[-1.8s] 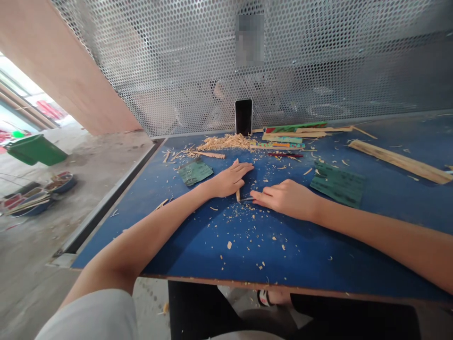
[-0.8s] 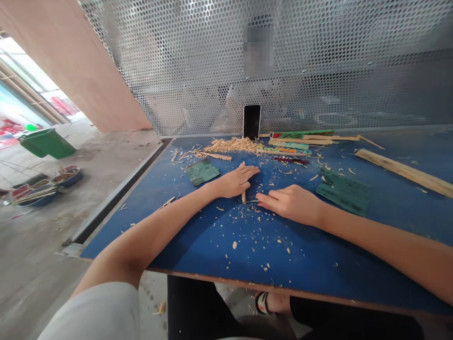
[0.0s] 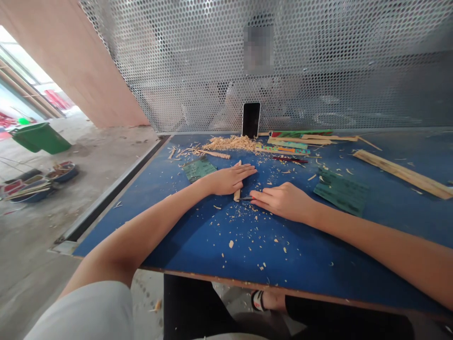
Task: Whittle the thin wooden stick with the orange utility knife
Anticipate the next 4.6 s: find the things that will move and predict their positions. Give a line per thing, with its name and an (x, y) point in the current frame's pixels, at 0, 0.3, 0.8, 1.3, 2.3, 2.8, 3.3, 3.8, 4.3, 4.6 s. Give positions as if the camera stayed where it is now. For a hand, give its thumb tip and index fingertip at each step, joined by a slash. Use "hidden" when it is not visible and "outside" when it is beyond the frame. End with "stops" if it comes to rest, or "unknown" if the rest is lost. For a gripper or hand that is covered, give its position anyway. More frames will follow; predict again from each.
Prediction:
left hand: (243, 183)/(259, 173) (243, 183)/(260, 173) (247, 184)/(262, 174) (246, 182)/(259, 172) (251, 183)/(268, 172) stops
right hand: (255, 202)/(253, 196) (254, 203)/(251, 196) (251, 205)/(253, 199) (255, 205)/(251, 196) (265, 203)/(259, 195) stops

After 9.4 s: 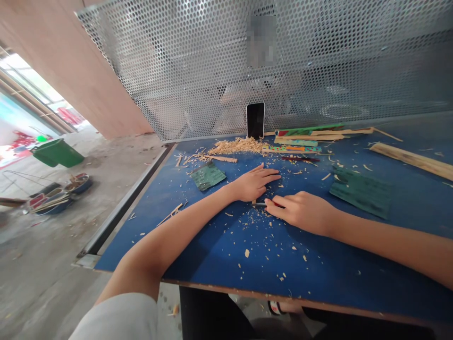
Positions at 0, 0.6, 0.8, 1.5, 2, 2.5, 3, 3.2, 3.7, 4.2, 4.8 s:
left hand: (263, 187)/(282, 178) (262, 186)/(281, 180) (262, 186)/(281, 179) (264, 187)/(283, 179) (269, 171)/(278, 162) (264, 173)/(282, 162) (263, 175)/(280, 165) (263, 175)/(281, 164) (264, 176)/(284, 162) (264, 176)/(283, 161) (264, 175)/(284, 154)

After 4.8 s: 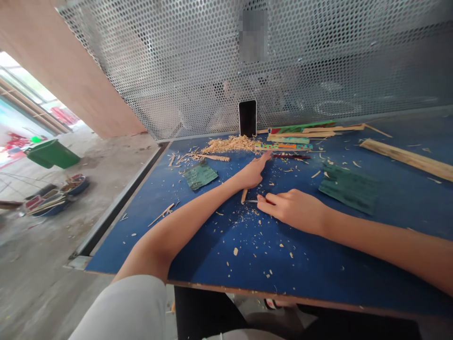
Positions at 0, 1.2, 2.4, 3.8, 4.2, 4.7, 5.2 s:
left hand: (255, 174)/(275, 152) (256, 175)/(273, 144) (257, 175)/(271, 143) (257, 175)/(276, 156) (259, 172)/(274, 157) stops
right hand: (275, 202)/(259, 201) (273, 205)/(256, 202) (275, 206)/(258, 203) (276, 206)/(258, 203) (273, 205)/(260, 202) (266, 205)/(269, 200) (266, 205)/(272, 200)

